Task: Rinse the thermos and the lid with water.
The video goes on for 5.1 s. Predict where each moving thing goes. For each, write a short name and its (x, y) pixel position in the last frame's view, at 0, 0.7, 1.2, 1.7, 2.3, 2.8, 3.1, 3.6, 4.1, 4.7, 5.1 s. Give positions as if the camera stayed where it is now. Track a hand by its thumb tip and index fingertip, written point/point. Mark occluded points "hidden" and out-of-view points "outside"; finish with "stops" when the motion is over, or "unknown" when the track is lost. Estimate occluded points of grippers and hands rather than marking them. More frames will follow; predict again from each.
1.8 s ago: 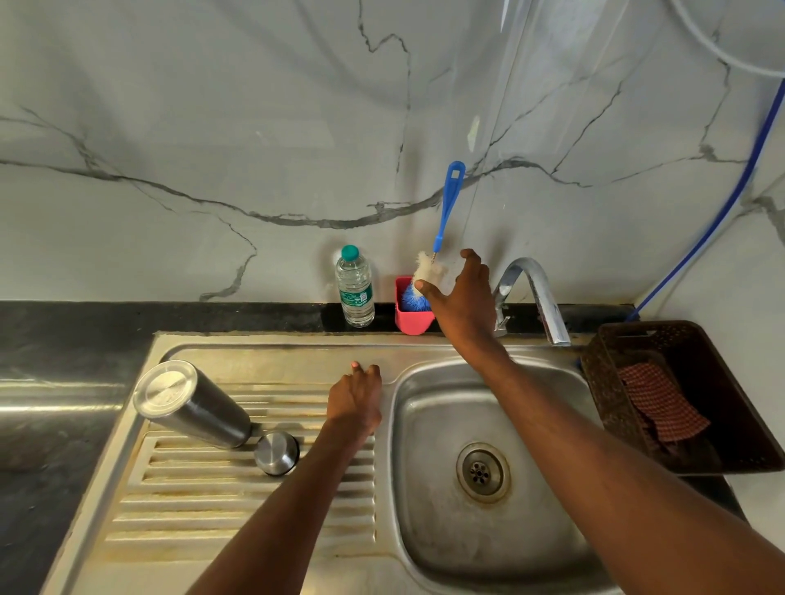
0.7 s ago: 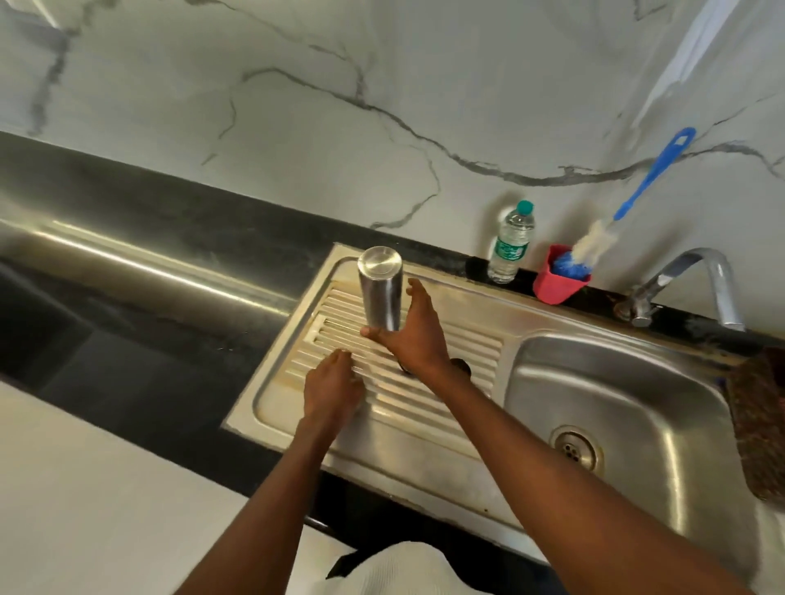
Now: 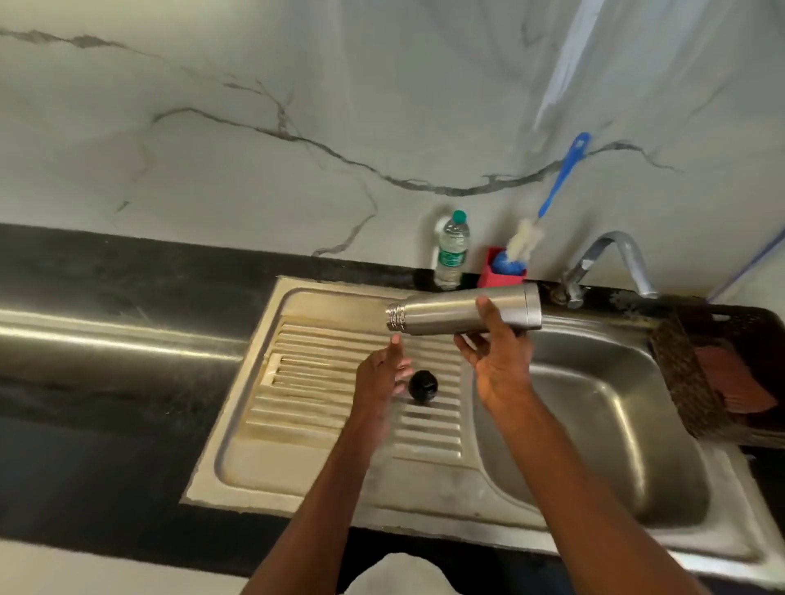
steel thermos bottle: (466, 312) (583, 377) (583, 383) (584, 382) (587, 394) (572, 376) (573, 375) (573, 364) (579, 360) (569, 354) (567, 351)
left hand: (398, 338)/(406, 352) (598, 350)/(584, 343) (598, 292)/(586, 283) (578, 294)/(577, 306) (584, 295)/(586, 300) (489, 352)/(489, 326) (478, 374)/(484, 326) (477, 364)/(486, 320) (482, 355)/(489, 317) (474, 364)/(483, 321) (599, 370)/(585, 329)
right hand: (476, 306)/(491, 305) (572, 394)/(602, 356) (572, 365)/(594, 357) (575, 368)/(595, 359) (576, 382)/(595, 363) (567, 385)/(583, 359) (563, 382)/(582, 356) (569, 371)/(581, 347) (605, 354)/(566, 357) (593, 342)/(555, 351) (592, 343)/(556, 359)

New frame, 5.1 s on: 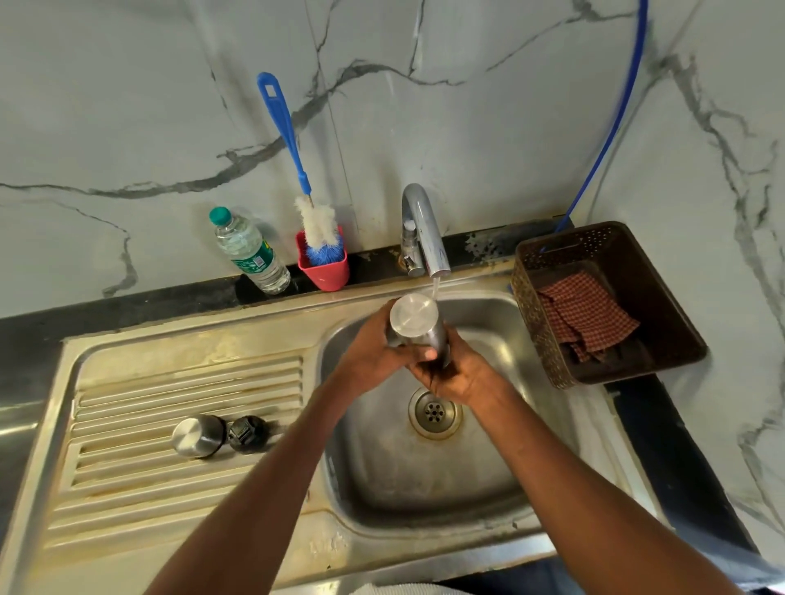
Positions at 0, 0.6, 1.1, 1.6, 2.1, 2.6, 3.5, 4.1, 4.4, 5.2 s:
steel thermos bottle: (418, 329) (430, 325) (443, 312) (449, 317) (478, 280) (438, 337) (429, 333) (435, 330) (438, 327) (430, 326)
left hand: (432, 359)/(416, 309) (428, 339)/(412, 296) (328, 410)/(305, 332) (326, 414)/(312, 341) (329, 413)/(313, 342) (327, 412)/(311, 342) (328, 413)/(311, 344) (326, 410)/(309, 342) (337, 399)/(313, 340) (451, 335)/(424, 301)
right hand: (436, 317)/(408, 343) (404, 340)/(435, 306) (432, 317)/(449, 294) (462, 299)/(465, 297) (463, 280)/(501, 255) (413, 351)/(437, 309) (412, 353)/(427, 303) (457, 322)/(426, 342) (457, 324)/(419, 344) (410, 354)/(429, 315)

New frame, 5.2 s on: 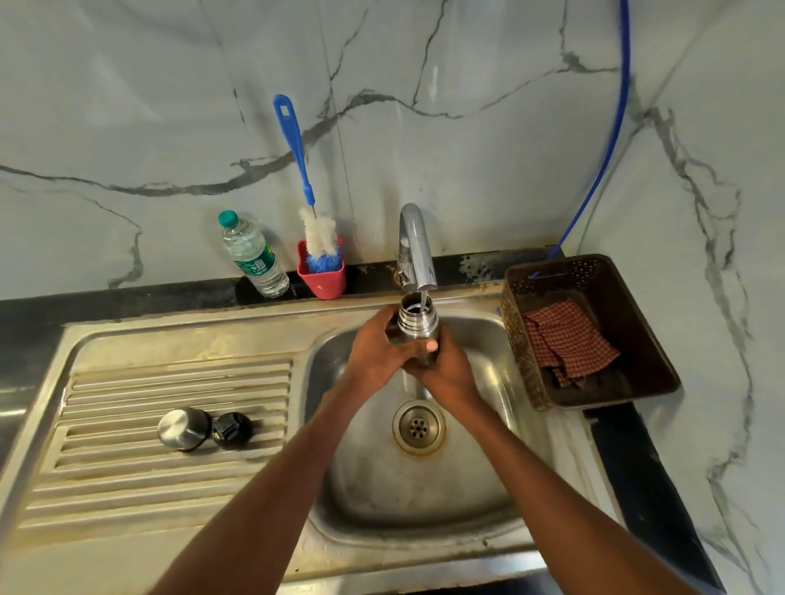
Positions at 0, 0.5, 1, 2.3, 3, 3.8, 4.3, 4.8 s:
steel thermos bottle: (417, 339) (419, 368) (439, 377) (410, 344) (286, 399) outside (26, 392) (55, 397)
left hand: (436, 348)/(414, 315) (395, 275)/(402, 270) (387, 290)/(387, 276) (277, 432)/(289, 422) (116, 407)/(124, 426) outside outside (60, 476)/(60, 470)
right hand: (396, 364)/(418, 329) (403, 382)/(419, 347) (444, 365)/(418, 389) (398, 353)/(363, 370) (285, 375)/(270, 399) (81, 397)/(102, 402) (3, 435)/(54, 380) (18, 443)/(67, 388)

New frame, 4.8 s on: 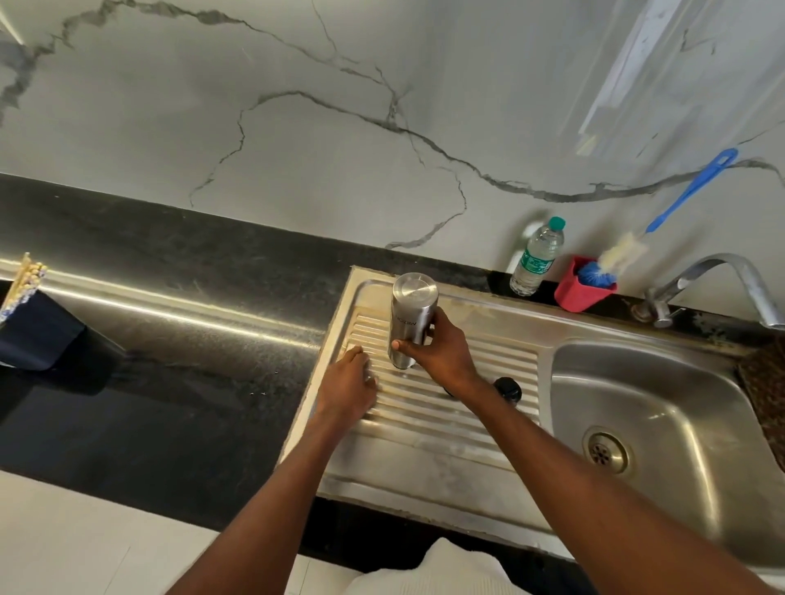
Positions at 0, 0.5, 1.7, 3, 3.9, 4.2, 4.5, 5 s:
steel thermos cup lid: (455, 381) (455, 381) (700, 377) (670, 368) (656, 376) (657, 378) (667, 363) (659, 373)
left hand: (367, 382)/(369, 377) (400, 399)/(403, 385) (644, 356)/(650, 347) (669, 317)/(663, 306) (644, 325)/(652, 299) (642, 323)/(638, 303) (646, 325)/(641, 308) (654, 320)/(650, 308)
right hand: (394, 344)/(419, 315) (449, 367)/(467, 332) (690, 385)/(730, 370) (664, 381)/(691, 352) (660, 394)/(662, 362) (664, 377)/(662, 368) (667, 365)/(676, 350) (693, 359)/(647, 370)

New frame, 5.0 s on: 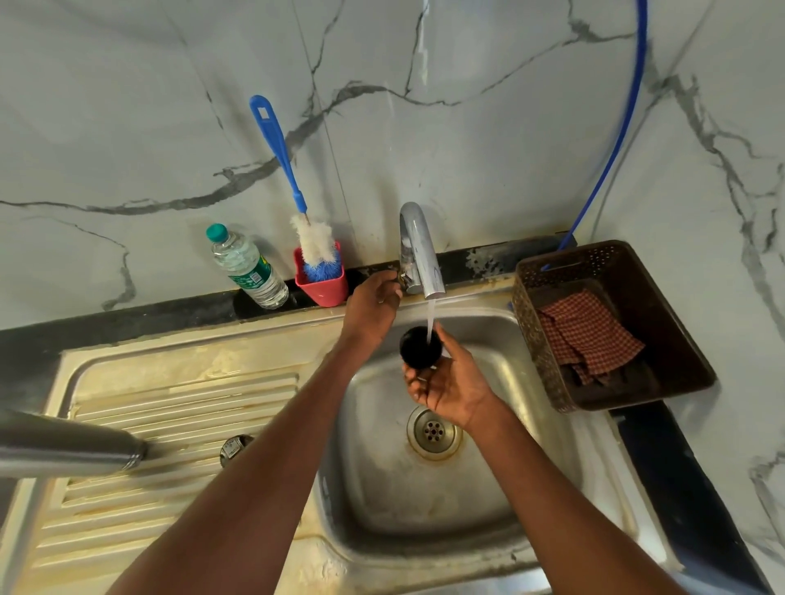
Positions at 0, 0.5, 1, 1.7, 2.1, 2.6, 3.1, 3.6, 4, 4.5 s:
steel thermos cup lid: (421, 348) (416, 355) (423, 344) (423, 351) (427, 343) (439, 361) (418, 388) (332, 440) (168, 449) (164, 446)
left hand: (395, 294)/(394, 277) (398, 290)/(398, 273) (396, 291)/(396, 273) (397, 292)/(404, 283) (398, 287)/(403, 269) (392, 311)/(400, 285) (302, 423)/(316, 395) (165, 508)/(170, 485) (124, 524)/(112, 523) (127, 510)/(110, 496)
right hand: (431, 330)/(404, 352) (418, 339)/(408, 348) (433, 330)/(411, 339) (412, 348)/(424, 339) (410, 366)/(425, 322) (420, 385)/(440, 339) (389, 414)/(428, 376) (301, 463)/(331, 434) (143, 482)/(152, 440) (143, 461)/(147, 431)

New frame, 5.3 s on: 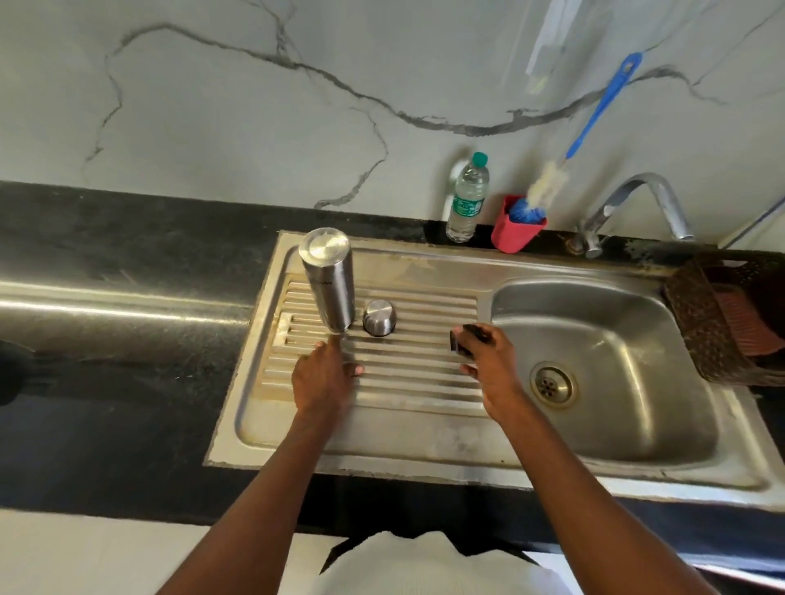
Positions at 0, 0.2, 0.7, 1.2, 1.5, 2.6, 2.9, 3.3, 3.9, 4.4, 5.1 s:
black thermos stopper: (469, 341) (522, 350) (616, 324) (616, 301) (601, 297) (594, 295) (594, 296) (593, 299) (594, 297) (591, 294) (604, 304)
left hand: (352, 363)/(340, 345) (361, 358)/(363, 342) (544, 313)/(560, 300) (610, 235)/(605, 236) (597, 242)/(597, 253) (599, 241)/(597, 248) (600, 239)/(596, 244) (600, 238)/(594, 243) (598, 239)/(594, 243) stops
right hand: (455, 331)/(466, 327) (526, 336)/(517, 340) (621, 316)/(625, 318) (605, 302)/(618, 291) (595, 301)/(606, 288) (619, 286)/(588, 292) (619, 280)/(588, 291) (609, 285)/(597, 284) (591, 305)/(597, 281) (609, 285)/(599, 281) (598, 307)/(612, 289)

